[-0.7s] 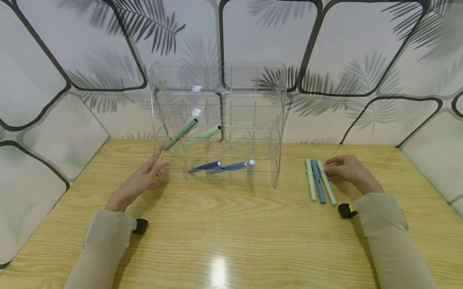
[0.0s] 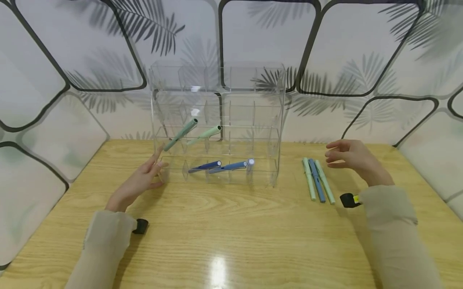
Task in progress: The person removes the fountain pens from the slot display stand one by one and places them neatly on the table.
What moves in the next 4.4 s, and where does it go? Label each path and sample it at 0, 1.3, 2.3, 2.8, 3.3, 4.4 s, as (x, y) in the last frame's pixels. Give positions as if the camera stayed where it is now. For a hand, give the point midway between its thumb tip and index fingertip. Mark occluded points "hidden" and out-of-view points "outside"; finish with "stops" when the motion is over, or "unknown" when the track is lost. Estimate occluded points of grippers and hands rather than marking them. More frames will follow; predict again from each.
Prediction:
right hand: (324, 150) (283, 123) (243, 125) (227, 128) (217, 131) (213, 127)

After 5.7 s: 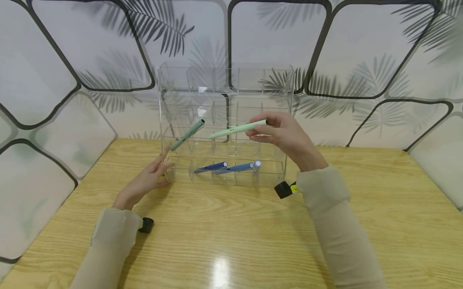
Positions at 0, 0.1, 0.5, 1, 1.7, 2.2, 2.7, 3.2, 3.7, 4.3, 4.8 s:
light green fountain pen: (238, 129) (242, 128) (255, 128) (267, 127) (294, 137) (310, 147) (322, 155) (338, 164) (344, 173) (341, 183) (339, 184)
right hand: (251, 126) (255, 125) (268, 124) (281, 122) (308, 126) (317, 132) (328, 138) (332, 144) (339, 151) (336, 165) (335, 164)

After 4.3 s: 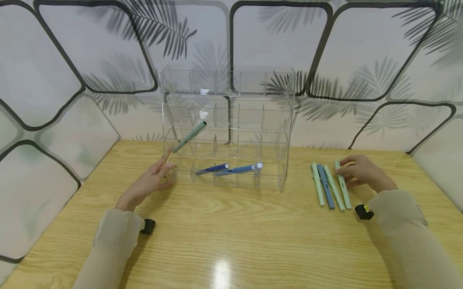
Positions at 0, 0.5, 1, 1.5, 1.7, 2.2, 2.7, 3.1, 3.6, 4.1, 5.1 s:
right hand: (337, 167) (337, 166) (330, 147) (314, 137) (305, 132) (272, 126) (253, 124) (242, 122) (225, 124) (211, 126) (194, 130)

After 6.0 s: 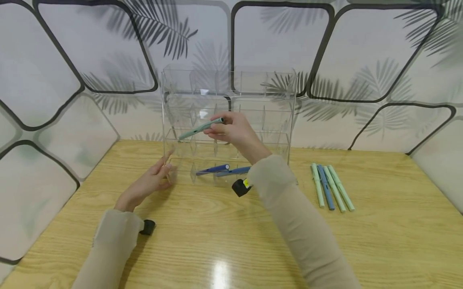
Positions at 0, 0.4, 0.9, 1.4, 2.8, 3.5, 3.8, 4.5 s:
teal green fountain pen: (201, 128) (206, 125) (214, 121) (225, 121) (272, 135) (300, 139) (310, 148) (348, 161)
right hand: (210, 123) (217, 120) (227, 117) (240, 115) (288, 130) (322, 131) (328, 132) (353, 135)

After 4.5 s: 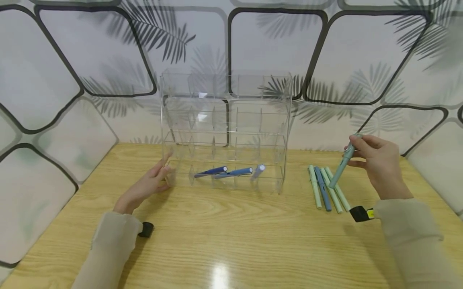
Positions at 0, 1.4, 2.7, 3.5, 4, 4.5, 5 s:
teal green fountain pen: (344, 162) (359, 175) (345, 189) stops
right hand: (348, 137) (355, 153) (339, 170) (322, 151) (302, 154) (282, 162) (269, 166)

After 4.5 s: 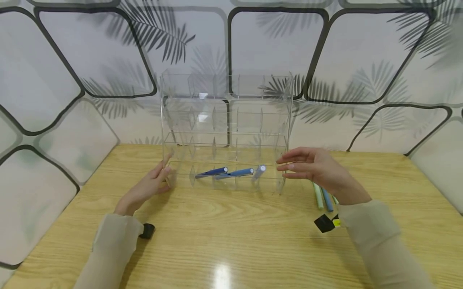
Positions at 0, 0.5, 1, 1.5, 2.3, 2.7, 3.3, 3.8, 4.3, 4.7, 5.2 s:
lavender blue fountain pen: (259, 173) (259, 173) (256, 173) (257, 174) (268, 168) (273, 165) (287, 160) (312, 155) (331, 158) (345, 160) (358, 162)
right hand: (282, 162) (270, 167) (260, 170) (254, 174) (268, 163) (273, 160) (291, 154) (318, 144) (336, 145) (349, 144) (359, 147)

